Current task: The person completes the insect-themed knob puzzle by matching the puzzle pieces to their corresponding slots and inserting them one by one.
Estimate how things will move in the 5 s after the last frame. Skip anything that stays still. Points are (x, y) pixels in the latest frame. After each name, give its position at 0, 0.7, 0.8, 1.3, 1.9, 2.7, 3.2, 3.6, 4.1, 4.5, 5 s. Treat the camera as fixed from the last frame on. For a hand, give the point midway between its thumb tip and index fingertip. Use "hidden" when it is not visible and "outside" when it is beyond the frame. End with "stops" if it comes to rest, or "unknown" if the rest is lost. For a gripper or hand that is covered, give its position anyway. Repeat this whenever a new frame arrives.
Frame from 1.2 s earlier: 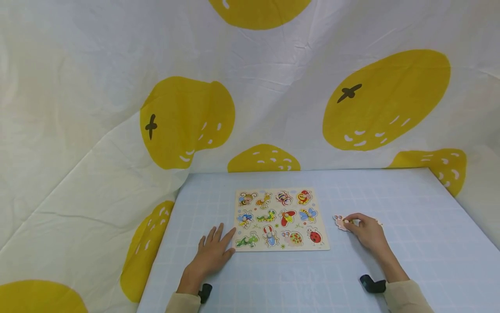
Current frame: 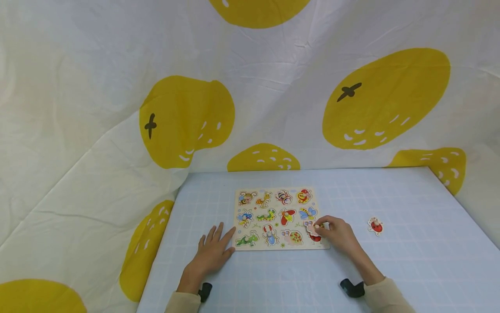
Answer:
pink snail puzzle piece: (314, 230) (295, 234) stops
right hand: (317, 229) (297, 235) (295, 236) (292, 238) (292, 239) (292, 240) (292, 239) (295, 230) (328, 214) (359, 214) (378, 221)

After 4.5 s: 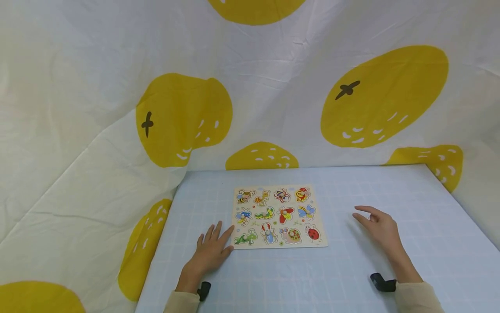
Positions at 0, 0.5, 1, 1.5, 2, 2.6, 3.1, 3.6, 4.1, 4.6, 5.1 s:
red ladybug puzzle piece: (373, 224) (373, 224) (373, 223) (372, 223) (367, 224) (343, 227) (328, 228) (320, 229) (314, 231) stops
right hand: (357, 212) (376, 219) (380, 223) (378, 223) (373, 223) (345, 227) (330, 229) (322, 230) (314, 232) stops

